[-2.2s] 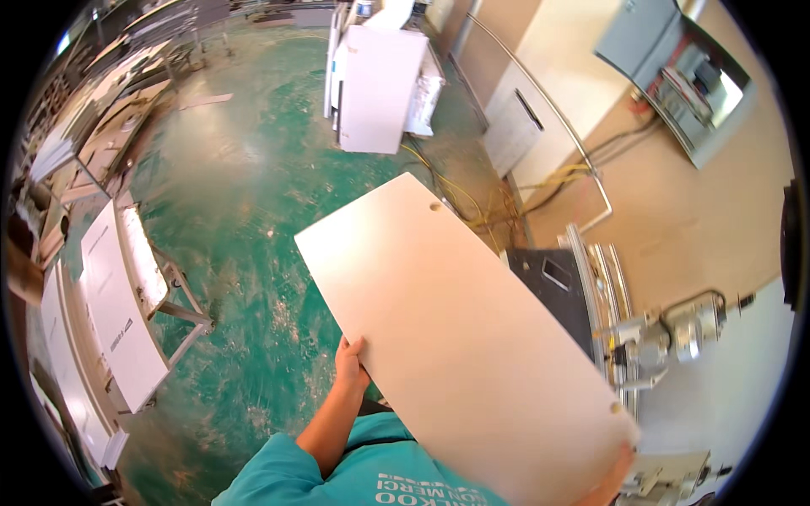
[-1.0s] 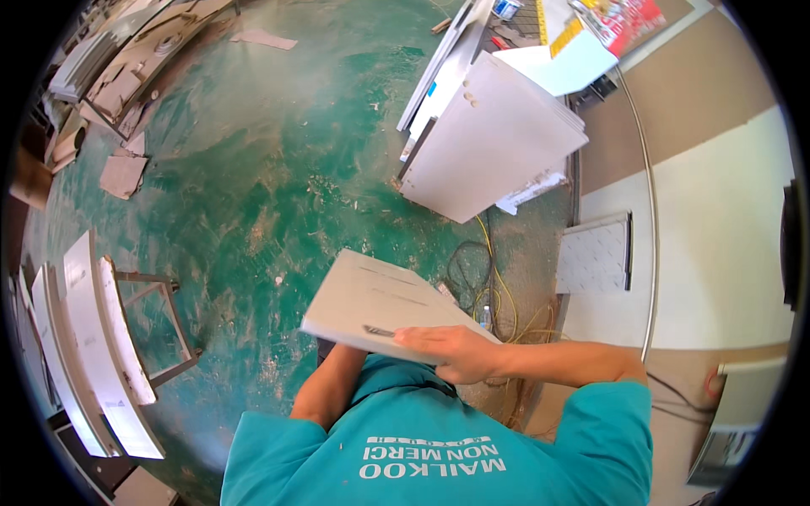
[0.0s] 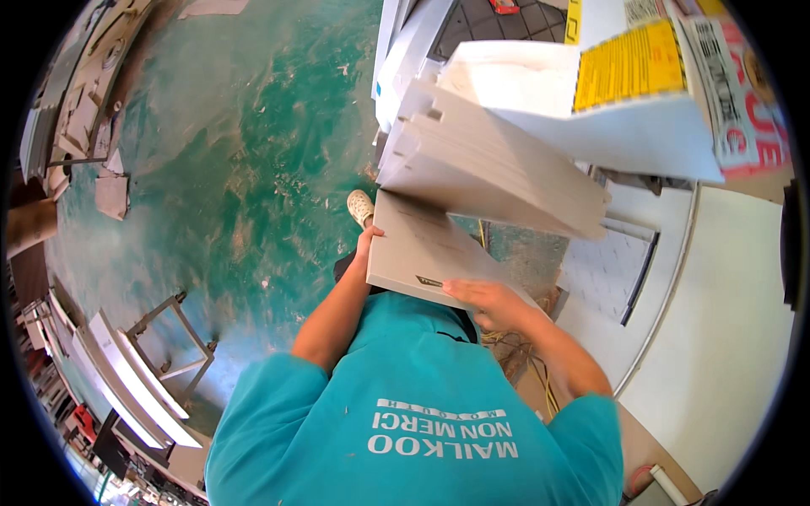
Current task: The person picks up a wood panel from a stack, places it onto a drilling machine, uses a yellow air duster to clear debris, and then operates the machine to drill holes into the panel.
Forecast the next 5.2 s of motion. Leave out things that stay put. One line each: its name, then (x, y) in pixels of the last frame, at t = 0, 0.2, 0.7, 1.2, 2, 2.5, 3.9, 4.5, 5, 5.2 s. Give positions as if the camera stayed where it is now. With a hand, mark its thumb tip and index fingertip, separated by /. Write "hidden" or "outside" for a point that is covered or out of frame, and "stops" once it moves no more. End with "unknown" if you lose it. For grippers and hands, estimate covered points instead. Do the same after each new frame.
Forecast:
white wood panel with two drilled holes: (437, 253) (434, 244) (463, 207) (439, 202) stops
left hand: (381, 230)/(400, 231) (394, 217)/(407, 220) (393, 173)/(416, 180) (363, 220)/(368, 220) (311, 356)/(310, 350) (312, 406)/(315, 401) (287, 456)/(290, 453) (228, 468)/(232, 467) (227, 466)/(229, 466) (195, 461)/(197, 459)
right hand: (481, 310)/(447, 290) (495, 292)/(467, 265) (501, 261)/(494, 247) (490, 203)/(503, 155) (467, 179)/(480, 145) (398, 283)/(401, 279) (185, 398)/(176, 391) (169, 416)/(166, 412) (158, 424)/(154, 420) (151, 425)/(148, 419)

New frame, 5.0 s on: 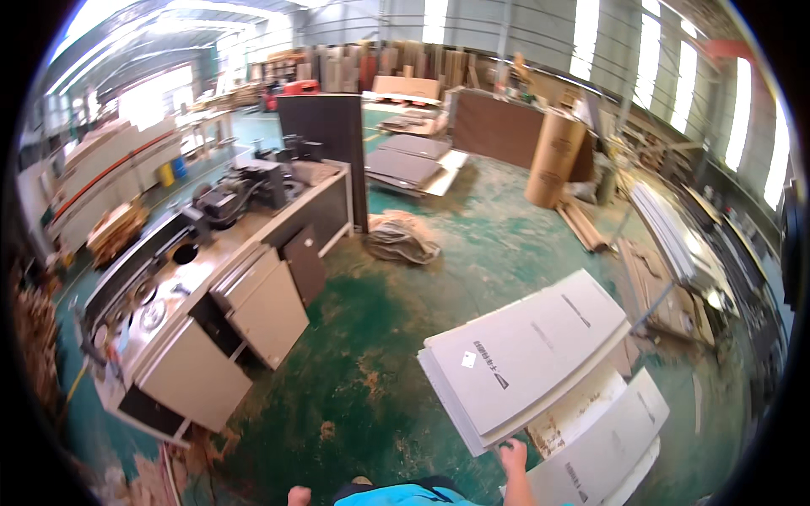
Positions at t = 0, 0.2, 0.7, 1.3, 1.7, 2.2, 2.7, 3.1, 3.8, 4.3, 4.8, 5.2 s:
white wood panel with printed logos and sticker: (532, 342) (532, 342) (538, 341) (552, 352) (541, 344) (492, 359) (461, 373) (468, 371) (454, 403) (382, 488) outside hidden
left hand: (310, 491)/(307, 491) (310, 409)/(309, 408) (428, 352)/(426, 352) (466, 351)/(459, 357) (454, 356)/(449, 353) (389, 379)/(392, 383) (452, 341)/(450, 345) (478, 323)/(475, 325) (492, 333)/(495, 344) (470, 405)/(465, 421) outside unknown
right hand: (503, 450)/(509, 443) (503, 432)/(510, 426) (512, 428)/(525, 426) (496, 459)/(505, 469) (415, 403)/(430, 416) (356, 430)/(355, 428) (365, 468)/(360, 475) (388, 486)/(390, 498) (413, 490)/(410, 502) outside outside outside

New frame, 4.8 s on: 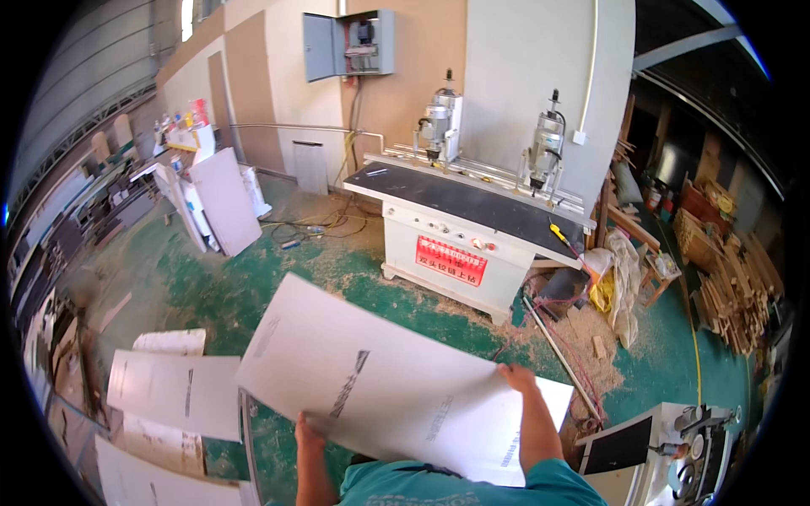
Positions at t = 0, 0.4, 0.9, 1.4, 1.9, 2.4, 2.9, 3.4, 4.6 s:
white wood panel with printed logos and sticker: (399, 386) (462, 320) (484, 267) (464, 231) (478, 193) (493, 199) (497, 203) (482, 198) (507, 210)
yellow air duster gun: (558, 233) (558, 233) (558, 233) (558, 233) (558, 233) (569, 247) (597, 271) (549, 250) (456, 238)
left hand: (303, 409)/(315, 403) (377, 310)/(387, 310) (408, 269)/(415, 272) (401, 255)/(406, 260) (399, 227)/(404, 232) (444, 243)/(433, 245) (459, 251)/(443, 253) (439, 233)/(429, 242) (428, 237)/(427, 246)
right hand: (503, 366)/(512, 371) (552, 344)/(557, 356) (553, 283)/(559, 291) (521, 227)/(529, 234) (507, 220)/(510, 221) (569, 250)/(572, 247) (593, 270)/(593, 276) (547, 245)/(544, 249) (452, 241)/(454, 246)

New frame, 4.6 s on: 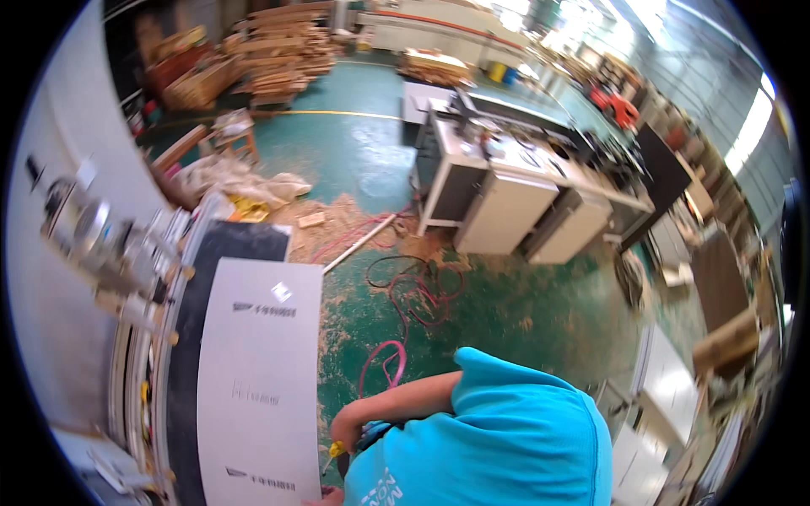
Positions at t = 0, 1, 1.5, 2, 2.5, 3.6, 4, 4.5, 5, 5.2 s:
yellow air duster gun: (337, 449) (345, 388) (366, 356) (326, 380) (321, 504) outside (269, 459) (277, 453) outside outside
small gray metal blade: hidden hidden hidden hidden hidden (166, 457) (216, 281) (199, 347) (191, 411) outside
left hand: (303, 485)/(310, 479) (296, 421)/(273, 401) (292, 423)/(268, 409) (336, 382)/(333, 369) (336, 502)/outside outside (277, 452)/(287, 461) (281, 443)/(296, 456) outside outside
right hand: (354, 452)/(348, 445) (355, 407)/(356, 402) (366, 377)/(367, 370) (358, 356)/(350, 341) (315, 327)/(311, 329) (177, 445)/(172, 443) (222, 281)/(222, 279) (215, 266)/(214, 263) (196, 415)/(192, 412) outside

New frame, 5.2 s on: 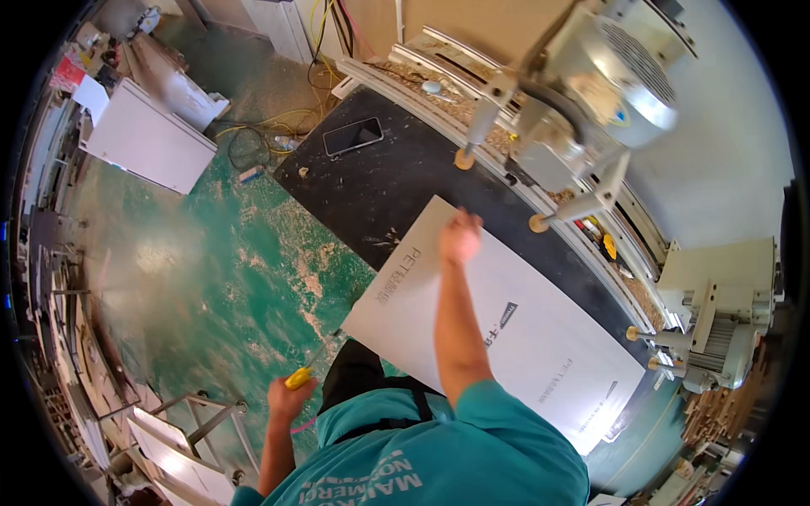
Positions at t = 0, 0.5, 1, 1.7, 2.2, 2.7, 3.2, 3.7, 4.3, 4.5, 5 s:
yellow air duster gun: (299, 377) (295, 379) (317, 392) (362, 460) (367, 470) (419, 498) outside outside outside outside outside
small gray metal blade: (462, 211) hidden hidden hidden hidden hidden (497, 416) (566, 413) (481, 380) (485, 396) hidden
left hand: (314, 382)/(307, 385) (304, 379)/(297, 381) (329, 390)/(320, 394) (371, 453)/(364, 456) (375, 470)/(375, 469) (429, 500)/(424, 494) outside outside outside outside (503, 505)/outside
right hand: (459, 219)/(459, 212) (440, 196)/(439, 192) (364, 297)/(367, 296) (357, 314)/(353, 311) (378, 320)/(377, 318) (513, 412)/(512, 402) (505, 412)/(502, 411) (569, 417)/(568, 412) (493, 381)/(486, 377) (494, 393)/(488, 393) (606, 447)/(604, 447)

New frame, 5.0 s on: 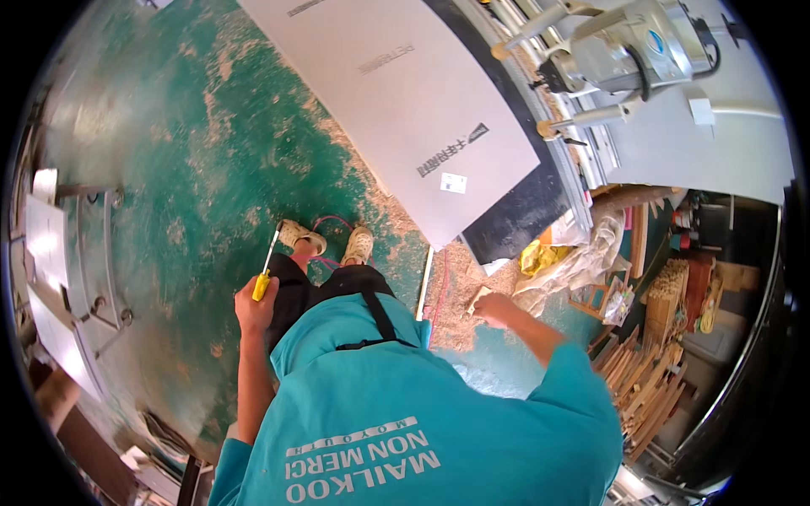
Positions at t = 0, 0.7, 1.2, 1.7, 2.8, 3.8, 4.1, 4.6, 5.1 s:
yellow air duster gun: (261, 287) (271, 318) (278, 297) (267, 297) (307, 230) (271, 248) (238, 252) (288, 268) (135, 77)
small gray metal blade: hidden hidden hidden hidden (533, 157) hidden hidden (494, 297) (699, 64)
left hand: (277, 279)/(269, 283) (290, 318)/(277, 323) (295, 297)/(283, 300) (283, 302)/(274, 299) (323, 235)/(313, 243) (284, 256)/(272, 256) (255, 259)/(248, 262) (290, 281)/(284, 267) (145, 61)/(152, 71)
right hand: (478, 302)/(475, 302) (543, 162)/(541, 160) (389, 291)/(387, 292) (393, 274)/(394, 272) (525, 162)/(525, 164) (384, 261)/(384, 259) (417, 215)/(421, 210) (490, 296)/(491, 298) (697, 60)/(703, 62)

